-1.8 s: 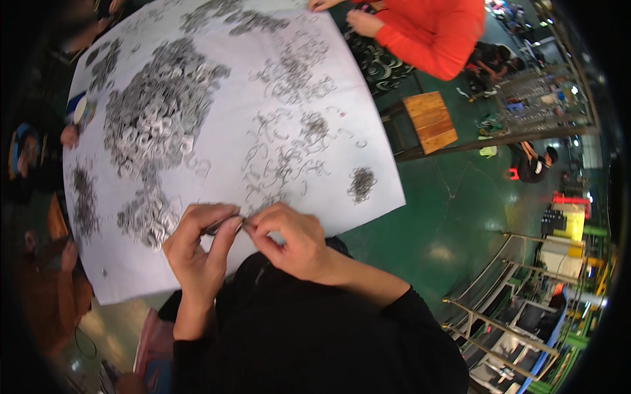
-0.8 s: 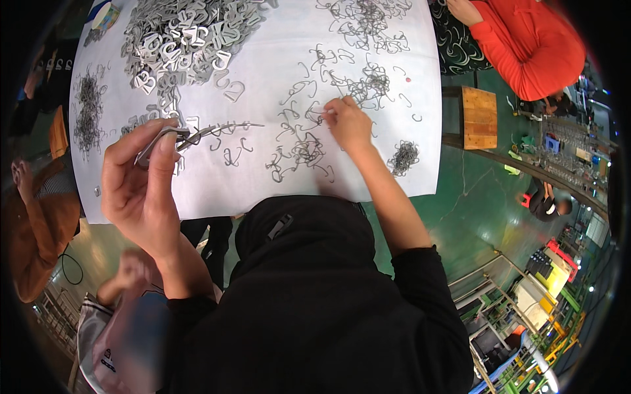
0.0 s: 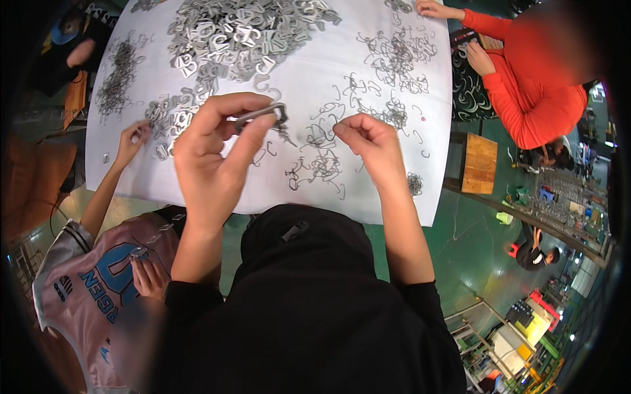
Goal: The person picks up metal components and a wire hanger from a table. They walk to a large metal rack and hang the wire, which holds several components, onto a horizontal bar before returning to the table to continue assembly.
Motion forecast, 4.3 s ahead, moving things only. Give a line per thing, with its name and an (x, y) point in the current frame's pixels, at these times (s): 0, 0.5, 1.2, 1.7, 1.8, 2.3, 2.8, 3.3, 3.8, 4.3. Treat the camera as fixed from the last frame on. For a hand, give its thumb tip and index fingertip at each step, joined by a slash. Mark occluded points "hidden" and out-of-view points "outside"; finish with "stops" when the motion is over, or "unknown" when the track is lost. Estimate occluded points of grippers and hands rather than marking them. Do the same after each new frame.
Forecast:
chain of metal plates and wire hooks: (276, 120) (305, 138) (347, 173) (351, 164) (347, 162) (359, 190) (308, 307) (318, 313) (308, 271) (291, 265)
curved wire hook: (334, 131) (347, 127) (414, 169) (389, 142) (384, 140) (392, 167) hidden hidden hidden hidden
slotted gray metal plate: (269, 95) (266, 89) (262, 82) (357, 104) (368, 121) (425, 220) outside (294, 365) (307, 286) (285, 274)
curved wire hook: hidden hidden hidden hidden hidden hidden hidden hidden (337, 119) (315, 229)
left hand: (267, 123)/(260, 105) (268, 109)/(271, 96) (258, 83)/(256, 76) (346, 104)/(346, 70) (356, 119)/(361, 85) (370, 170)/(397, 127) outside (299, 372)/(284, 377) (304, 289)/(305, 288) (287, 271)/(282, 265)
right hand: (335, 133)/(337, 136) (344, 132)/(352, 130) (397, 184)/(414, 173) (382, 161)/(394, 156) (377, 157)/(388, 152) (382, 184)/(398, 175) (379, 135)/(379, 121) (366, 142)/(361, 137) (341, 128)/(343, 126) (321, 235)/(322, 234)

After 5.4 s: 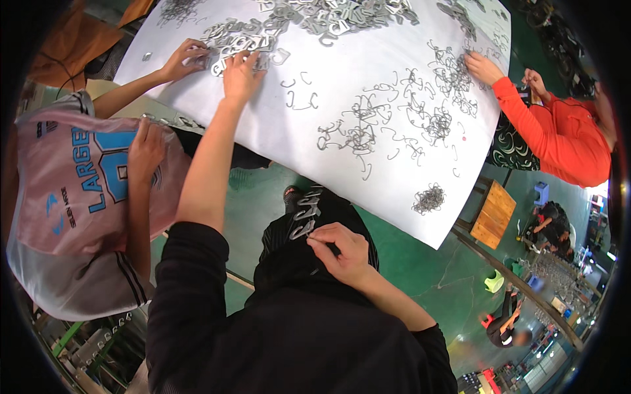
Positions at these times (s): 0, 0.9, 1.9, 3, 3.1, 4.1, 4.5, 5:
chain of metal plates and wire hooks: (306, 215) (294, 207) (317, 198) (323, 191) (322, 192) (305, 208) (306, 213) (306, 217)
curved wire hook: (308, 235) (294, 215) hidden hidden hidden hidden hidden hidden
slotted gray metal plate: (258, 63) (279, 200) (297, 210) (308, 199) (306, 201) (302, 210) hidden hidden
curved wire hook: hidden hidden hidden (385, 161) (382, 161) (317, 203) (317, 227) (313, 233)
left hand: (263, 71)/(258, 55) (291, 200)/(293, 197) (300, 213)/(306, 203) (307, 204)/(315, 193) (307, 203)/(315, 192) (306, 215)/(303, 206) (265, 135)/(261, 122) (409, 87)/(406, 82)
right hand: (311, 239)/(317, 236) (296, 222)/(301, 218) (389, 161)/(403, 148) (389, 159)/(392, 158) (389, 159)/(393, 158) (322, 209)/(320, 209) (320, 230)/(324, 229) (316, 239)/(320, 236)

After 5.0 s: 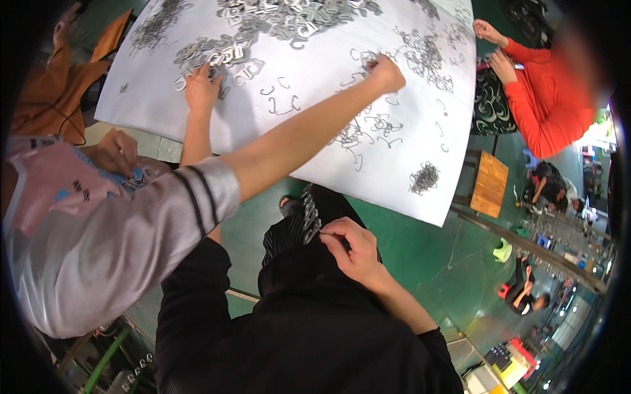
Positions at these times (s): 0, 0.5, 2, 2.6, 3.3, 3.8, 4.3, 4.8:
chain of metal plates and wire hooks: (311, 217) (308, 222) (302, 209) (309, 196) (310, 188) (309, 184) (298, 189) (293, 193)
curved wire hook: (319, 231) (313, 232) (309, 202) hidden hidden hidden hidden hidden
slotted gray metal plate: hidden hidden (295, 186) (301, 204) (301, 199) (302, 195) (295, 194) (290, 194)
curved wire hook: hidden hidden hidden hidden hidden (353, 57) (327, 114) (304, 180)
left hand: (385, 78)/(382, 74) (325, 9)/(319, 10) (300, 187)/(298, 176) (306, 205)/(304, 200) (306, 199)/(302, 195) (308, 196)/(305, 191) (300, 196)/(297, 188) (297, 195)/(291, 186)
right hand: (324, 237)/(327, 233) (317, 237)/(320, 233) (312, 209)/(316, 205) (373, 158)/(376, 144) (367, 116)/(361, 99) (356, 60)/(358, 61) (328, 115)/(330, 113) (310, 180)/(318, 168)

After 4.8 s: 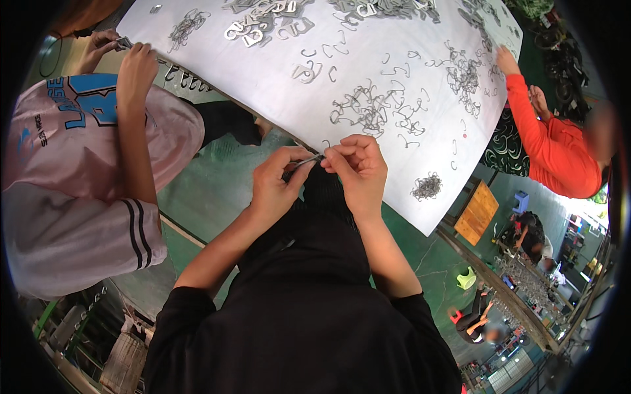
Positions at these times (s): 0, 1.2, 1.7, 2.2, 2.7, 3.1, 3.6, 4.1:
chain of metal plates and wire hooks: (308, 161) (331, 161) (327, 159) (323, 153) (323, 151) (312, 148) (318, 145) (309, 150)
curved wire hook: (323, 151) (338, 154) (337, 154) hidden hidden hidden hidden hidden
slotted gray metal plate: hidden (318, 131) (323, 149) (312, 164) (308, 163) (294, 152) (301, 146) (296, 155)
left hand: (310, 164)/(307, 154) (327, 135)/(327, 125) (329, 153)/(330, 144) (317, 167)/(318, 159) (313, 164)/(312, 156) (297, 154)/(297, 146) (305, 147)/(305, 142) (300, 157)/(301, 150)
right hand: (330, 153)/(341, 143) (338, 162)/(349, 159) (334, 161)/(346, 159) (396, 87)/(401, 79) (414, 94)/(419, 79) (434, 146)/(448, 140) (449, 135)/(460, 131) (381, 131)/(390, 112)

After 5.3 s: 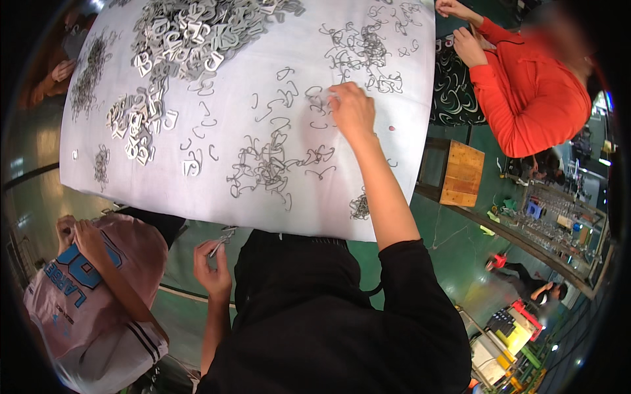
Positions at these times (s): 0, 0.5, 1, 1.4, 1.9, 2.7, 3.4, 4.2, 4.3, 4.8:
chain of metal plates and wire hooks: (224, 238) (225, 239) (222, 244) (212, 254) (207, 262) (219, 248) (230, 251) (234, 244) stops
curved wire hook: hidden (304, 102) (228, 237) (224, 253) (218, 263) (225, 244) hidden hidden hidden hidden
slotted gray metal plate: hidden hidden hidden hidden hidden (211, 243) (215, 262) (220, 256) stops
left hand: (220, 247)/(216, 244) (222, 248)/(217, 244) (223, 247)/(216, 243) (195, 240)/(192, 235) (144, 146)/(144, 144) (208, 247)/(205, 238) (216, 263)/(215, 258) stops
right hand: (331, 101)/(332, 92) (307, 99)/(309, 94) (233, 242)/(237, 242) (227, 258)/(229, 255) (222, 266)/(223, 265) (229, 248)/(231, 246) (348, 94)/(344, 79) (349, 80)/(342, 62) (347, 83)/(337, 69) (323, 98)/(325, 99)

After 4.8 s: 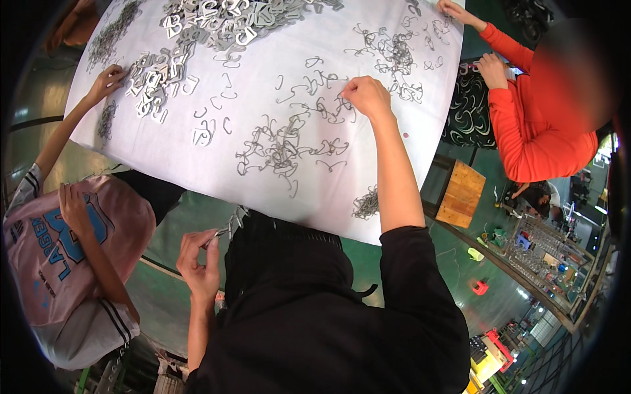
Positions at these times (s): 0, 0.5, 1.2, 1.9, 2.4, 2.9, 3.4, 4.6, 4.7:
chain of metal plates and wire hooks: (235, 222) (231, 226) (215, 236) (206, 238) (210, 240) (217, 233) (225, 230) (199, 244) (196, 246)
curved wire hook: (341, 96) (345, 103) (288, 163) (217, 235) (216, 238) (221, 225) (233, 223) hidden hidden
slotted gray metal plate: (202, 137) (202, 137) (202, 137) (202, 137) (204, 157) (207, 177) (213, 231) (188, 249) (187, 250)
curved wire hook: hidden hidden hidden hidden hidden hidden hidden (265, 190) (253, 207)
left hand: (213, 240)/(213, 234) (211, 243)/(211, 237) (211, 241)/(206, 238) (201, 230)/(199, 225) (207, 133)/(201, 125) (196, 174)/(202, 165) (200, 233)/(203, 220) (184, 252)/(185, 239) (184, 252)/(185, 239)
right hand: (345, 94)/(347, 95) (347, 104)/(350, 105) (289, 162)/(296, 145) (222, 239)/(230, 234) (221, 242)/(226, 238) (225, 231)/(230, 227) (239, 220)/(245, 212) (268, 186)/(268, 185) (255, 203)/(255, 202)

